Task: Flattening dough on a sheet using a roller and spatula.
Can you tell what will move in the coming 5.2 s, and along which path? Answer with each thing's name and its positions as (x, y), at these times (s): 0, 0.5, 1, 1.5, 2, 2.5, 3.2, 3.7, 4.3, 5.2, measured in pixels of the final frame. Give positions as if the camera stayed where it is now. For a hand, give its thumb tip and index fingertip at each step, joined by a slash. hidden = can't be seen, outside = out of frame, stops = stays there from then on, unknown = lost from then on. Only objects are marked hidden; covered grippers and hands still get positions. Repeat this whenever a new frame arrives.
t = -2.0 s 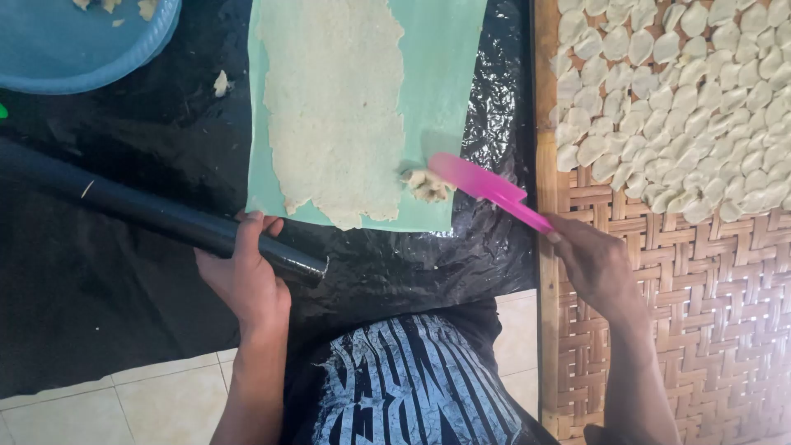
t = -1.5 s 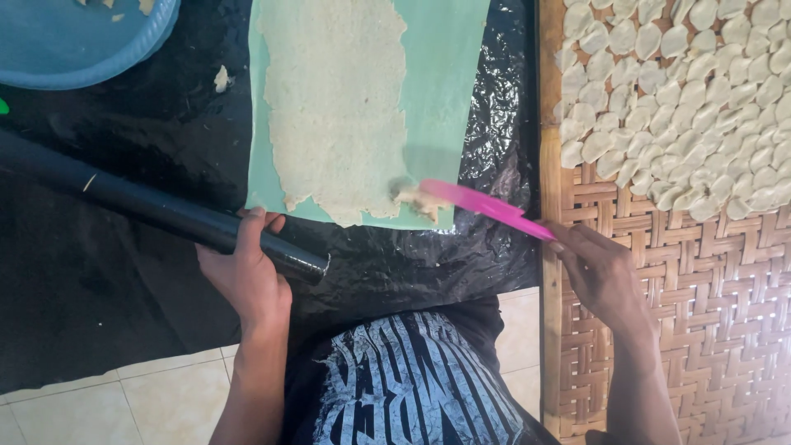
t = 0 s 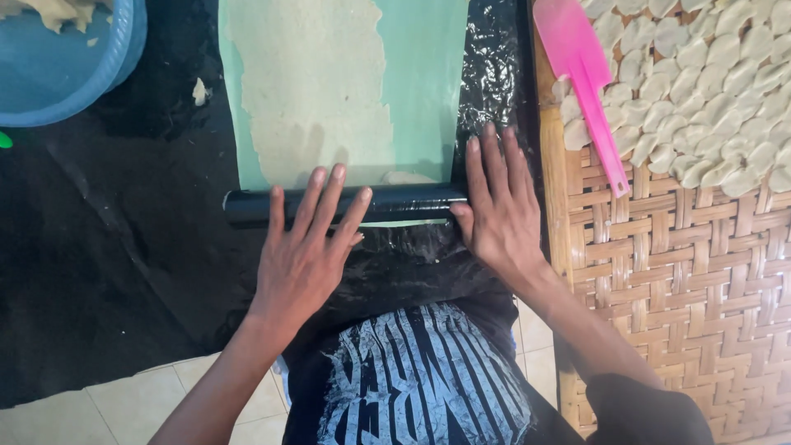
black rolling pin: (365, 204) (369, 234) (367, 250) (352, 214) (354, 200) (359, 196) (359, 178) (358, 130) (359, 196) (362, 185)
left hand: (361, 239)/(369, 192) (365, 253)/(363, 221) (354, 269)/(368, 241) (352, 234)/(363, 192) (388, 221)/(362, 155) (368, 212)/(371, 176) (392, 179)/(355, 108) (389, 156)/(376, 104) (392, 218)/(385, 166) (405, 195)/(372, 131)
right hand: (452, 198)/(477, 138) (472, 253)/(461, 226) (446, 264)/(458, 227) (446, 230)/(456, 179) (450, 189)/(466, 137) (455, 193)/(462, 150) (453, 135)/(470, 79) (496, 9)/outside (449, 172)/(461, 120) (445, 178)/(474, 123)

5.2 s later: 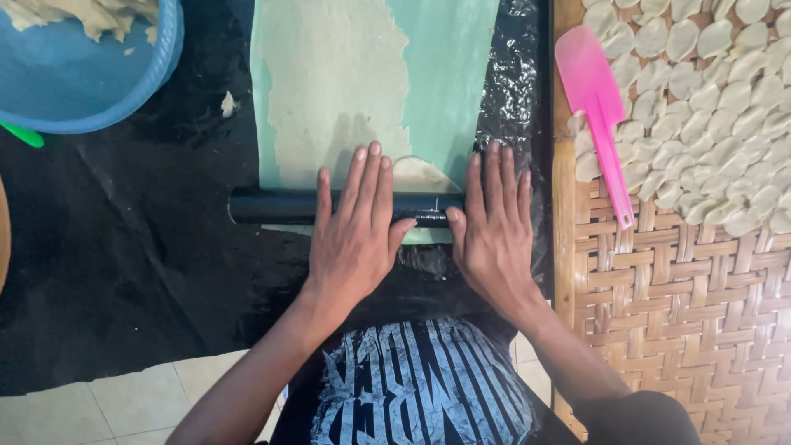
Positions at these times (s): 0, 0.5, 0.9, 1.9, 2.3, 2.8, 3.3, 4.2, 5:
black rolling pin: (371, 209) (368, 152) (371, 123) (369, 142) (377, 184) (385, 169) (377, 134) (379, 176) (381, 216)
left hand: (412, 221)/(383, 158) (424, 95)/(395, 20) (416, 96)/(395, 56) (408, 187)/(376, 110) (393, 244)/(384, 199) (368, 188)/(379, 151) (354, 145)/(385, 118) (395, 212)/(378, 154) (382, 233)/(383, 201)
right hand: (453, 205)/(483, 153) (466, 92)/(498, 31) (489, 37)/outside (461, 124)/(497, 64) (449, 229)/(485, 166) (455, 217)/(481, 155) (483, 125)/(496, 95) (451, 194)/(482, 144) (470, 206)/(474, 182)

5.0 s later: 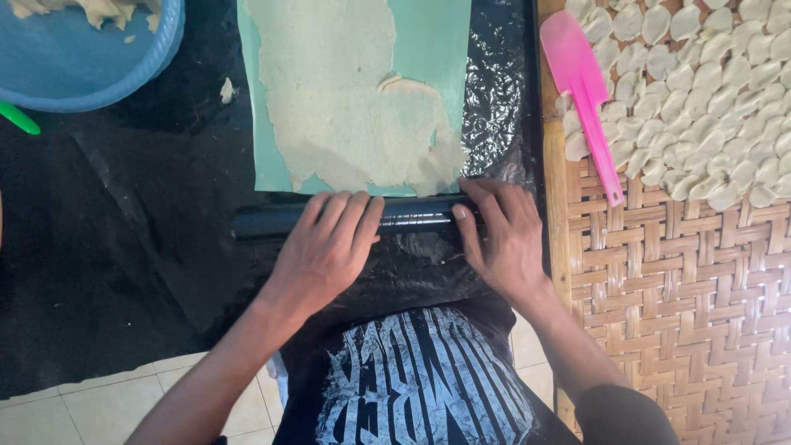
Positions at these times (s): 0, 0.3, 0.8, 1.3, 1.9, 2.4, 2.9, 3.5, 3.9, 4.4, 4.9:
black rolling pin: (373, 216) (356, 161) (356, 191) (346, 184) (363, 230) (367, 161) (381, 209) (376, 226) (359, 154) (360, 137) (361, 102)
left hand: (374, 234)/(375, 201) (367, 185)/(354, 143) (383, 224)/(357, 162) (379, 222)/(351, 161) (373, 246)/(373, 210) (409, 188)/(378, 116) (420, 270)/(403, 220) (380, 234)/(389, 202) (393, 170)/(359, 101) (400, 123)/(360, 49) (411, 82)/(371, 1)
right hand: (461, 205)/(464, 180) (441, 141)/(446, 109) (432, 200)/(459, 147) (427, 201)/(457, 148) (458, 231)/(456, 204) (455, 111)/(463, 62) (465, 214)/(489, 168) (471, 216)/(479, 189) (442, 166)/(472, 113) (442, 120)/(471, 58) (452, 80)/(480, 18)

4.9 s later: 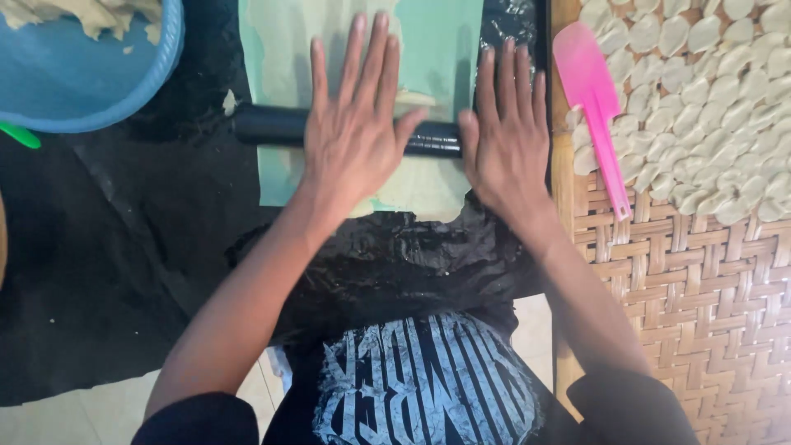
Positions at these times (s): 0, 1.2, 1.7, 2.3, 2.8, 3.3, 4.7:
black rolling pin: (376, 133) (373, 115) (386, 51) (402, 37) (383, 71) (391, 22) (382, 232)
left hand: (426, 114)/(387, 38) (401, 110)/(369, 39) unknown
right hand: (466, 112)/(494, 52) (440, 101)/(468, 38) outside outside (449, 59)/outside outside (435, 266)/(449, 217)

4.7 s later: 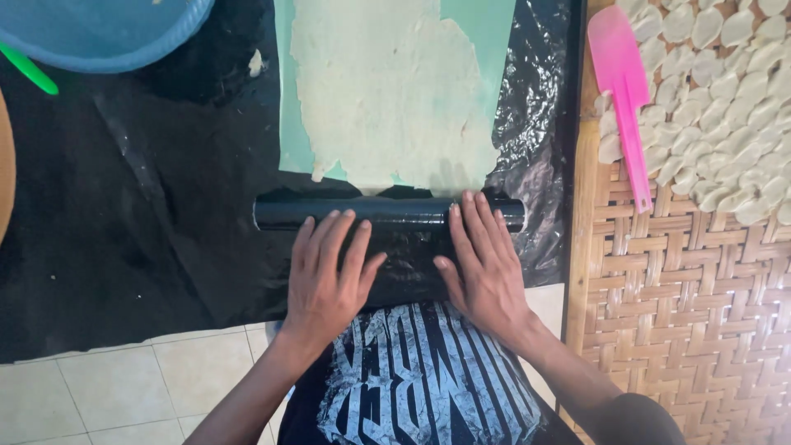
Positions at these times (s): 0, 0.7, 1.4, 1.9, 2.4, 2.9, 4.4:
black rolling pin: (389, 215) (371, 212) (172, 179) (182, 188) (189, 184) (195, 183) (198, 180)
pink spatula: (623, 104) (614, 107) (618, 113) (535, 192) (510, 210) (514, 218) (561, 226)
left hand: (383, 260)/(366, 220) (344, 256)/(309, 228) (252, 219)/(194, 187) (256, 221)/(197, 188) (263, 223)/(201, 191) (267, 224)/(202, 192) (269, 222)/(211, 188)
right hand: (442, 253)/(460, 203) (616, 159)/(636, 149) (620, 156)/(643, 154) (536, 230)/(535, 231) (514, 253)/(524, 222) (521, 264)/(529, 226) (607, 248)/(593, 218)

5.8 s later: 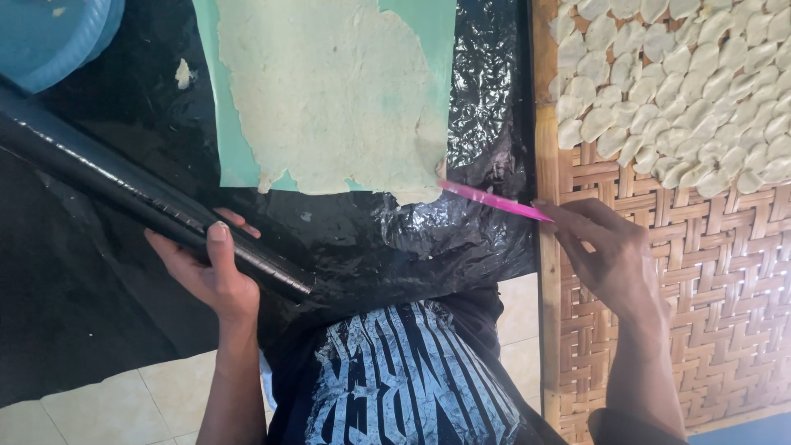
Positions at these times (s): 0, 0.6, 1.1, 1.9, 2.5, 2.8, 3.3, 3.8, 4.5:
black rolling pin: (136, 194) (138, 194) (133, 188) (125, 185) (124, 181) (115, 187) (121, 199) (111, 194) (161, 226)
pink spatula: (517, 208) (517, 208) (503, 207) (473, 200) (516, 214) (461, 211) (439, 205) (402, 243) (375, 246)
small dough scrap: hidden hidden hidden (412, 197) (412, 197) (384, 201) (345, 240) (324, 242) (281, 250)
left hand: (224, 231)/(156, 202) (226, 230)/(160, 201) (227, 231)/(164, 200) (226, 232)/(159, 203) (225, 229)/(169, 200) (224, 233)/(171, 206) (227, 235)/(183, 210) (221, 233)/(179, 208) (240, 259)/(206, 246)
right hand: (553, 226)/(545, 198) (557, 224)/(537, 202) (548, 225)/(522, 200) (518, 220)/(488, 194) (546, 224)/(548, 201) (486, 216)/(489, 201) (473, 220)/(463, 196) (432, 243)/(433, 227) (398, 255)/(397, 230)

